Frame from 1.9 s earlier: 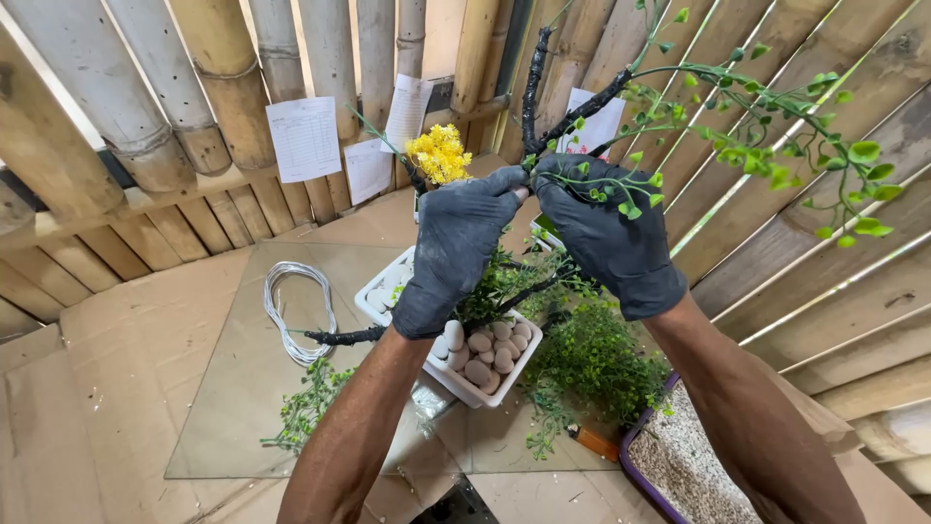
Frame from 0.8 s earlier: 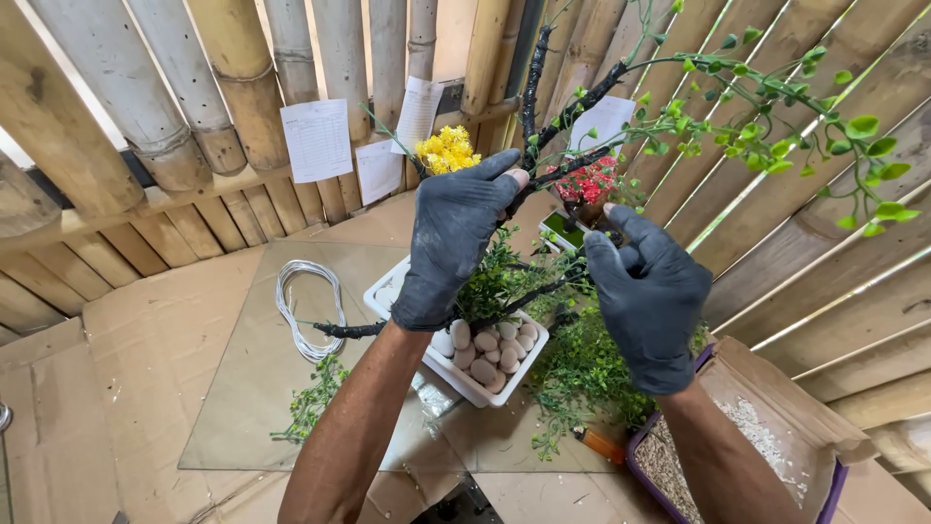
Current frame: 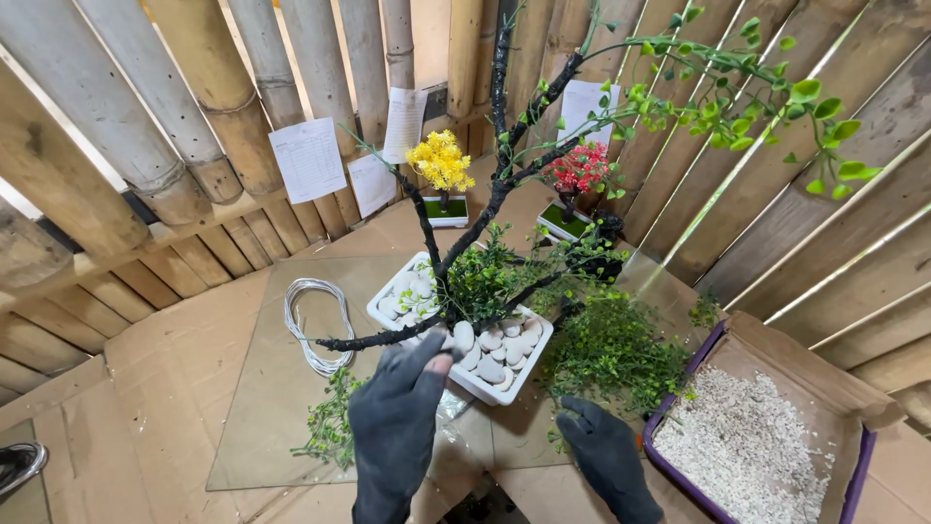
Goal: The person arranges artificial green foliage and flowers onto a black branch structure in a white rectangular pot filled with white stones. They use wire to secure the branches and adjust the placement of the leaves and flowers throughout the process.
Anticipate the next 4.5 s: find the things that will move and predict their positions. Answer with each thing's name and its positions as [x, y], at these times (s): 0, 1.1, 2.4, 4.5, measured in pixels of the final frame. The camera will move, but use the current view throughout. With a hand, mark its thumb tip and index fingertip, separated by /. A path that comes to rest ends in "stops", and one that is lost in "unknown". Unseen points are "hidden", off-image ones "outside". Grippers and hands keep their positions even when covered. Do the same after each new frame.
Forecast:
left hand: [446, 361]/[460, 348] [374, 475]/[375, 462] [367, 469]/[365, 464] [452, 446]/[440, 462]
right hand: [561, 416]/[563, 402] [560, 424]/[563, 413] [565, 451]/[563, 431] [645, 373]/[637, 370]

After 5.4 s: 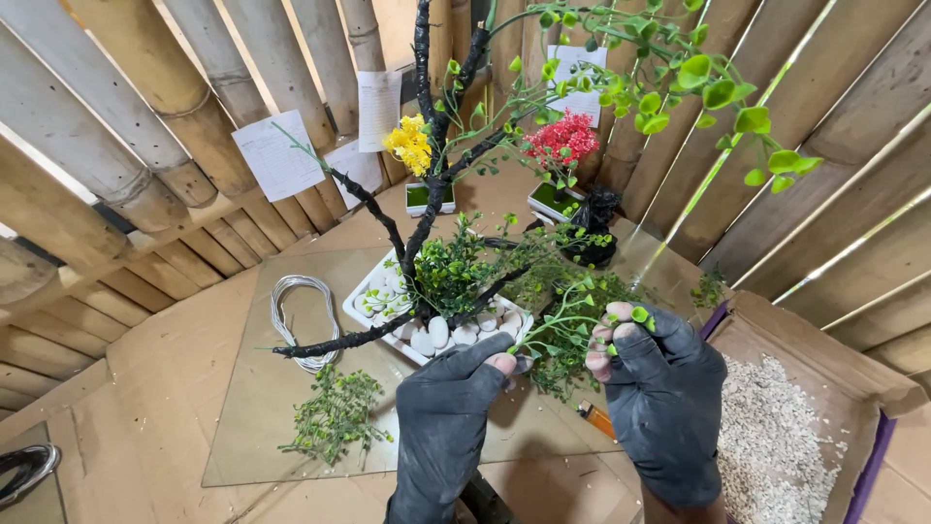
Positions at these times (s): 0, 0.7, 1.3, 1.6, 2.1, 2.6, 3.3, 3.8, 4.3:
green round-leaf sprig: [582, 323] [518, 292] [513, 245] [510, 174] [544, 61] [558, 44] [579, 28] stops
left hand: [509, 358]/[507, 337] [422, 271]/[458, 256] [448, 203]/[465, 248] [455, 155]/[492, 151] [477, 59]/[464, 17] [504, 49]/[494, 27] [512, 46]/[497, 42] [518, 47]/[501, 43] [484, 50]/[485, 38]
right hand: [620, 329]/[617, 306] [521, 316]/[527, 264] [479, 227]/[483, 193] [517, 155]/[500, 134] [538, 66]/[524, 80] [527, 44]/[513, 28] [534, 48]/[533, 48] [534, 58]/[540, 67] [517, 50]/[531, 67]

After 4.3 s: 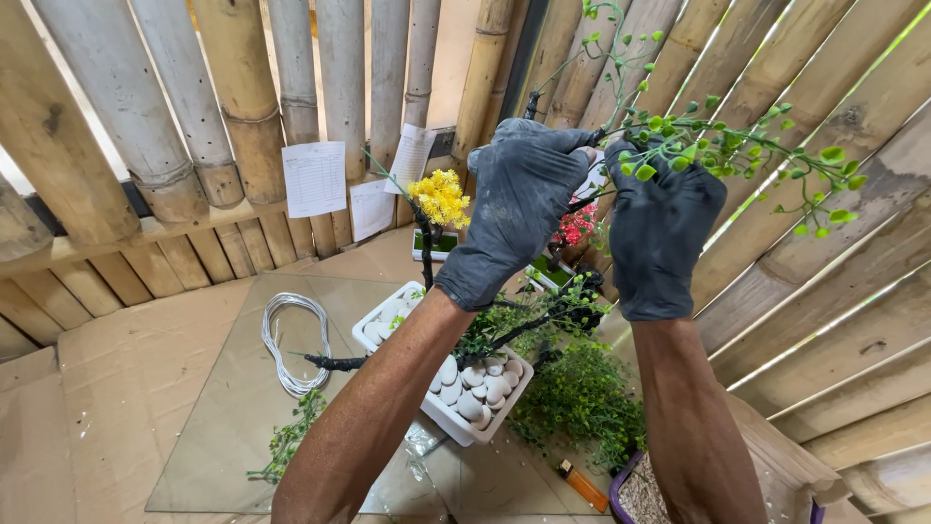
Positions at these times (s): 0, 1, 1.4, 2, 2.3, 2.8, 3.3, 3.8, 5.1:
green round-leaf sprig: [658, 150] [635, 176] [648, 172] [656, 192] [653, 189] [633, 201] [624, 206] [621, 210] [665, 203]
left hand: [603, 146]/[593, 136] [609, 173]/[588, 139] [612, 164]/[595, 142] [611, 154]/[599, 140] [614, 156]/[604, 146] [620, 163]/[597, 142] [615, 159]/[590, 136] [603, 164]/[587, 124] [617, 155]/[604, 139]
right hand: [601, 149]/[610, 163] [610, 170]/[651, 157] [577, 191]/[614, 162] [598, 151]/[619, 163] [601, 160]/[625, 166] [579, 159]/[609, 158] [593, 163]/[608, 160] [606, 167]/[609, 163] [597, 166]/[631, 158]

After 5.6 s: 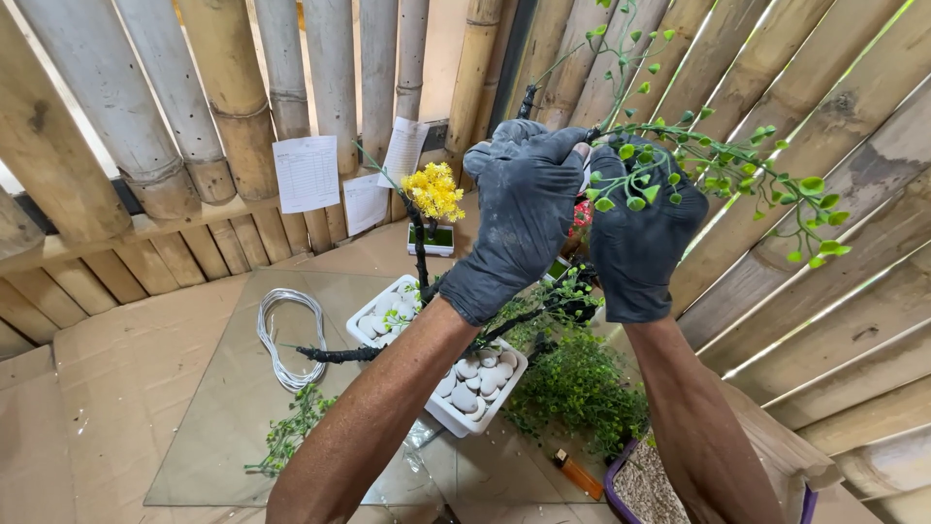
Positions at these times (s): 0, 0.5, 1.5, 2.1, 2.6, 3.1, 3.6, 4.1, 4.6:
green round-leaf sprig: [631, 178] [608, 205] [641, 186] [610, 179] [634, 175] [658, 188] stops
left hand: [606, 142]/[582, 128] [582, 140]/[589, 143] [594, 147]/[579, 125] [593, 130]/[581, 117] [581, 135]/[570, 113] [478, 201]/[476, 159] [348, 480]/[349, 472] unknown
right hand: [578, 153]/[600, 157] [599, 149]/[596, 151] [584, 152]/[614, 158] [632, 166]/[657, 155] [627, 189]/[662, 169] [657, 318]/[666, 301] [560, 477]/[563, 468] [555, 493]/[555, 481] [550, 499]/[551, 486]

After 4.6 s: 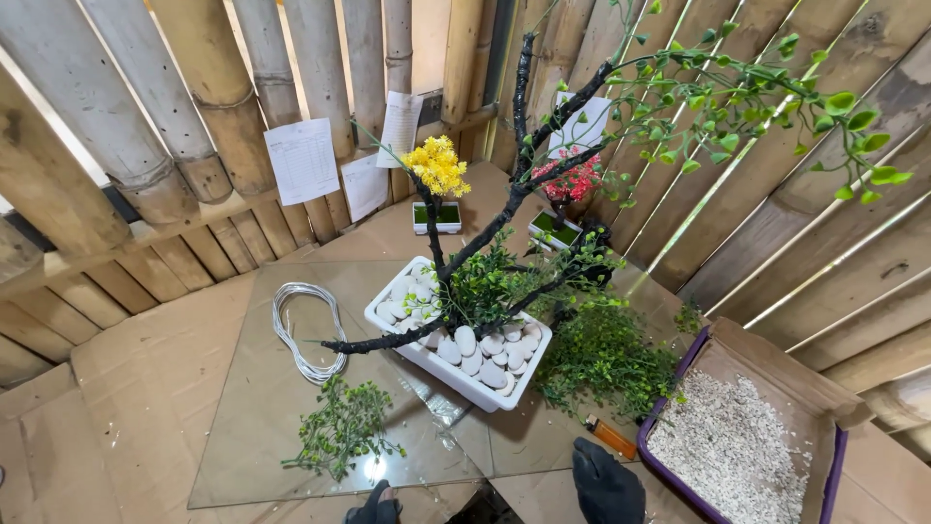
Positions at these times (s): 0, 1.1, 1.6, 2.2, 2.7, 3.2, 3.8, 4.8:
bunch of green artificial foliage: [605, 357] [605, 357] [605, 357] [605, 357] [605, 357] [605, 357] [598, 351] [636, 328]
left hand: [386, 489]/[385, 481] [400, 511]/[379, 483] [380, 490]/[373, 478] [382, 485]/[377, 476] [378, 490]/[375, 481] [378, 494]/[369, 487] [373, 497]/[364, 488] [575, 489]/[567, 449]
right hand: [579, 458]/[579, 445] [578, 457]/[579, 443] [574, 456]/[575, 439] [573, 457]/[575, 441] [576, 456]/[577, 443] [596, 432]/[604, 441] [586, 380]/[591, 346] [626, 359]/[613, 341]

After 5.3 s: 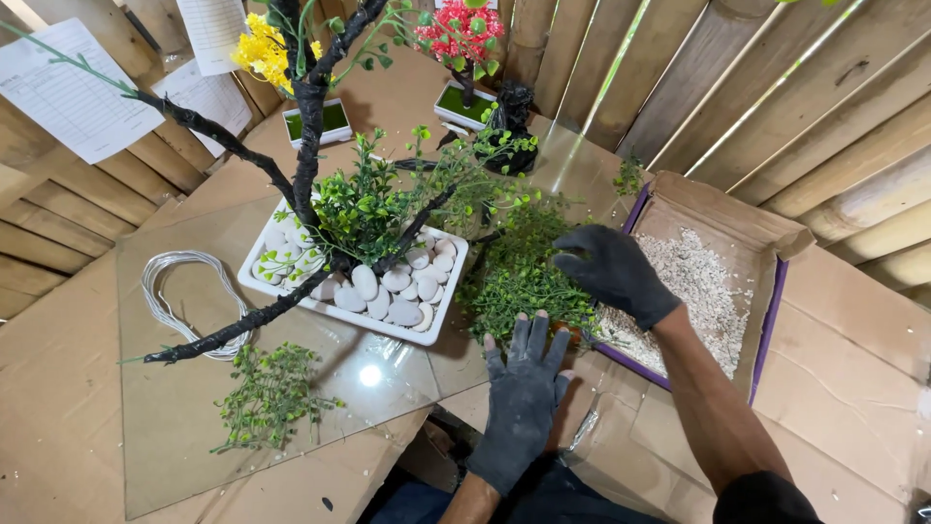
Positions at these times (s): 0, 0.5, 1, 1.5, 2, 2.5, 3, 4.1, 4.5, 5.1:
bunch of green artificial foliage: [529, 298] [516, 280] stops
green sprig with bright leaf tips: hidden [538, 217] [570, 209] [571, 260] [557, 249] [548, 254] [548, 284] [537, 269] [533, 272] [542, 264]
left hand: [571, 373]/[565, 329] [560, 346]/[551, 308] [562, 352]/[556, 310] [525, 299]/[495, 262] [525, 285]/[521, 255] [519, 297]/[509, 277] [507, 342]/[498, 321] [485, 337]/[476, 318] [494, 334]/[495, 326] [478, 340]/[484, 327]
right hand: [552, 256]/[556, 258] [555, 212]/[556, 227] [630, 183]/[627, 180] [640, 233]/[626, 231] [602, 234]/[588, 219] [539, 291]/[527, 279] [585, 264]/[577, 248] [607, 234]/[600, 229] [575, 266]/[548, 243] [531, 282]/[523, 262]

